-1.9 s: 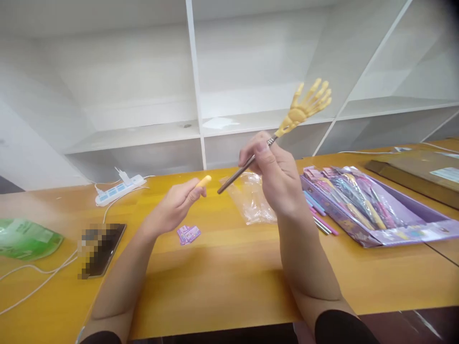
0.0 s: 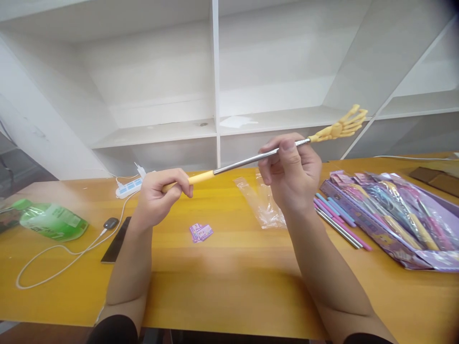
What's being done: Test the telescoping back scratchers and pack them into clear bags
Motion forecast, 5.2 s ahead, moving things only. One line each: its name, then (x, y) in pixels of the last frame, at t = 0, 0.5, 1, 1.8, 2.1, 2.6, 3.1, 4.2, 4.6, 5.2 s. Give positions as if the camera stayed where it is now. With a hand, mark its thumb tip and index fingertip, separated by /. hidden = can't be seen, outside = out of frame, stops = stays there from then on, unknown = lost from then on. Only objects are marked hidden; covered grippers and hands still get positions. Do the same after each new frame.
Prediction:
telescoping back scratcher with yellow claw: (298, 143) (293, 146) (285, 150) (257, 168) (228, 157) (231, 170) (231, 174) (228, 179) (226, 179) (215, 173)
yellow handle grip: (188, 182) (188, 181) (187, 185) (201, 192) (183, 178) (185, 182) (194, 188) (196, 189) (194, 187) (182, 180)
left hand: (180, 187)/(187, 197) (182, 188)/(185, 198) (182, 187)/(183, 197) (194, 193)/(197, 207) (177, 184)/(182, 190) (177, 185)/(182, 193) (186, 189)/(191, 198) (188, 188)/(192, 200) (200, 186)/(200, 177) (200, 182)/(200, 177)
right hand: (285, 138)/(266, 153) (283, 140)/(262, 156) (275, 145)/(249, 164) (247, 165)/(227, 187) (273, 137)/(255, 140) (266, 144)/(256, 160) (263, 147)/(255, 165) (253, 156)/(245, 171) (240, 180)/(245, 157) (235, 169)/(232, 167)

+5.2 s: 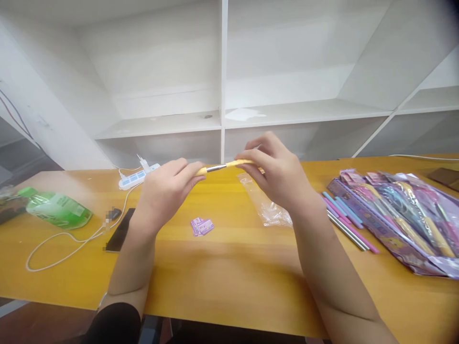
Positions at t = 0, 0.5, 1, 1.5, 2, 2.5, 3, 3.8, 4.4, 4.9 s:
telescoping back scratcher with yellow claw: (218, 167) (216, 167) (217, 152) (223, 143) (241, 139) (252, 135) (250, 132) (254, 135) (240, 134) (231, 139)
yellow handle grip: (184, 174) (185, 172) (159, 157) (139, 151) (104, 151) (109, 149) (106, 148) (109, 152) (126, 153) (145, 155)
left hand: (202, 176)/(203, 171) (207, 170)/(207, 170) (183, 156)/(184, 157) (168, 151)/(168, 152) (140, 147)/(139, 150) (136, 147)/(129, 148) (137, 147)/(118, 150) (140, 149)/(126, 155) (158, 147)/(145, 156) (179, 151)/(165, 156)
right hand: (240, 163)/(236, 162) (232, 165)/(228, 167) (263, 148)/(255, 151) (290, 139)/(282, 142) (365, 129)/(356, 128) (405, 124)/(397, 121) (416, 117)/(405, 114) (401, 127)/(413, 115) (352, 118)/(353, 115) (315, 120)/(308, 124)

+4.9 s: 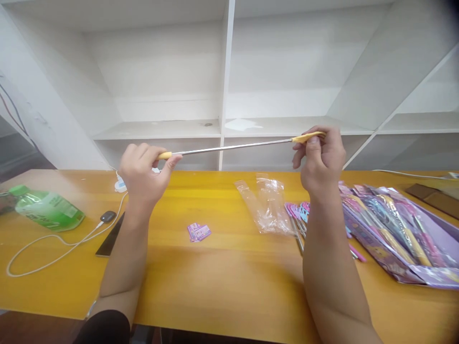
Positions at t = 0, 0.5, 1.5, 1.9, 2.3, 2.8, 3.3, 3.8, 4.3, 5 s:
telescoping back scratcher with yellow claw: (233, 147) (225, 154) (213, 169) (213, 168) (213, 171) (208, 174) (208, 158) (208, 156) (220, 147) (195, 154)
yellow handle grip: (149, 158) (164, 164) (181, 172) (179, 169) (180, 171) (170, 172) (146, 160) (141, 159) (117, 153) (67, 154)
left hand: (183, 156)/(169, 160) (194, 161)/(180, 164) (214, 171)/(199, 172) (207, 168)/(196, 171) (198, 174)/(198, 175) (194, 180)/(203, 177) (172, 165)/(176, 164) (166, 162)/(171, 163) (137, 155)/(142, 157) (94, 156)/(102, 157)
right hand: (309, 135)/(303, 137) (284, 147)/(274, 146) (250, 174)/(230, 168) (243, 173)/(233, 166) (242, 177)/(232, 174) (237, 179)/(226, 177) (263, 163)/(253, 160) (271, 157)/(259, 156) (324, 146)/(311, 142) (400, 148)/(385, 151)

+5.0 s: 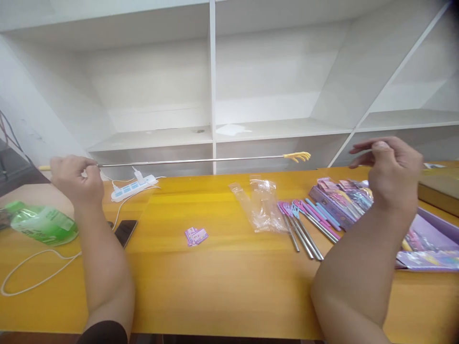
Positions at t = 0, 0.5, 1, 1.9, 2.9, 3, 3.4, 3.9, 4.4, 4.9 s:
telescoping back scratcher with yellow claw: (188, 161) (214, 159) (227, 144) (239, 147) (228, 151) (227, 152) (224, 154) (213, 168) (212, 177) (210, 174)
yellow handle grip: (65, 168) (82, 163) (93, 159) (102, 163) (141, 166) (144, 167) (144, 167) (171, 178) (184, 184) (182, 181)
left hand: (91, 169)/(98, 169) (104, 168)/(105, 166) (114, 158)/(113, 161) (122, 158)/(123, 162) (160, 162)/(162, 162) (164, 162)/(165, 163) (165, 163)/(167, 164) (191, 174)/(193, 172) (202, 179)/(204, 179) (201, 178)/(202, 178)
right hand: (367, 146)/(355, 149) (332, 129)/(325, 149) (365, 121)/(355, 125) (369, 126)/(365, 132) (305, 129)/(302, 136) (301, 131)/(297, 137) (298, 133)/(293, 137) (252, 156)/(243, 157) (242, 165)/(233, 163) (236, 164)/(228, 164)

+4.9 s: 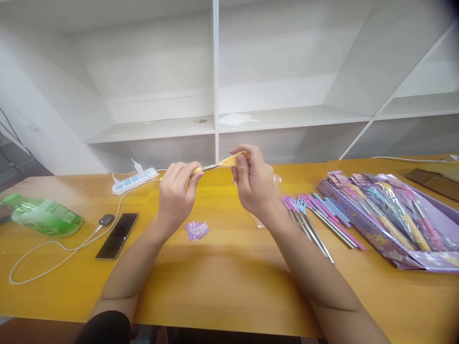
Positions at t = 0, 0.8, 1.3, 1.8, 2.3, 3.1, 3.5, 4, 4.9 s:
telescoping back scratcher with yellow claw: (211, 167) (211, 172) (219, 155) (229, 143) (236, 138) (256, 137) (252, 136) (256, 135) (238, 142)
yellow handle grip: (180, 175) (179, 176) (159, 166) (140, 158) (124, 153) (108, 154) (103, 154) (100, 155) (105, 161)
left hand: (201, 171)/(202, 172) (206, 173)/(201, 178) (186, 163)/(181, 168) (165, 154)/(161, 159) (148, 150)/(146, 157) (129, 150)/(129, 156) (126, 149)/(125, 157) (124, 149)/(124, 157) (135, 153)/(132, 163)
right hand: (240, 156)/(230, 155) (237, 162)/(211, 163) (291, 132)/(259, 149) (345, 110)/(301, 132) (377, 104)/(331, 125) (449, 113)/(402, 123) (443, 110)/(401, 115) (453, 113)/(416, 121) (425, 94)/(333, 144)

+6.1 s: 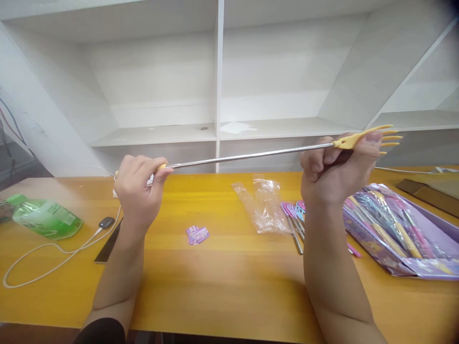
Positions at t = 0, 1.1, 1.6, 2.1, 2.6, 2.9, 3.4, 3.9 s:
telescoping back scratcher with yellow claw: (252, 155) (219, 184) (258, 167) (262, 194) (268, 186) (281, 183) (291, 179) (299, 165)
yellow handle grip: (141, 172) (186, 185) (246, 187) (275, 197) (288, 194) (302, 192) hidden hidden
clear plastic bag: (247, 204) (247, 204) (247, 204) (250, 204) (252, 200) (256, 192) (255, 179) (258, 144)
clear plastic bag: hidden hidden hidden hidden hidden (268, 208) (245, 204) (240, 222)
left hand: (173, 168)/(171, 172) (215, 185)/(210, 190) (222, 196)/(223, 189) (222, 198)/(223, 199) (223, 200)/(223, 203) (229, 206)/(232, 204) (233, 205)/(236, 196) (238, 207)/(239, 200)
right hand: (376, 123)/(329, 161) (245, 177)/(237, 208) (250, 157)/(249, 177) (240, 199)/(244, 194) (251, 190)/(255, 185) (259, 184)/(264, 183) (260, 183)/(272, 187) (260, 167)/(270, 167)

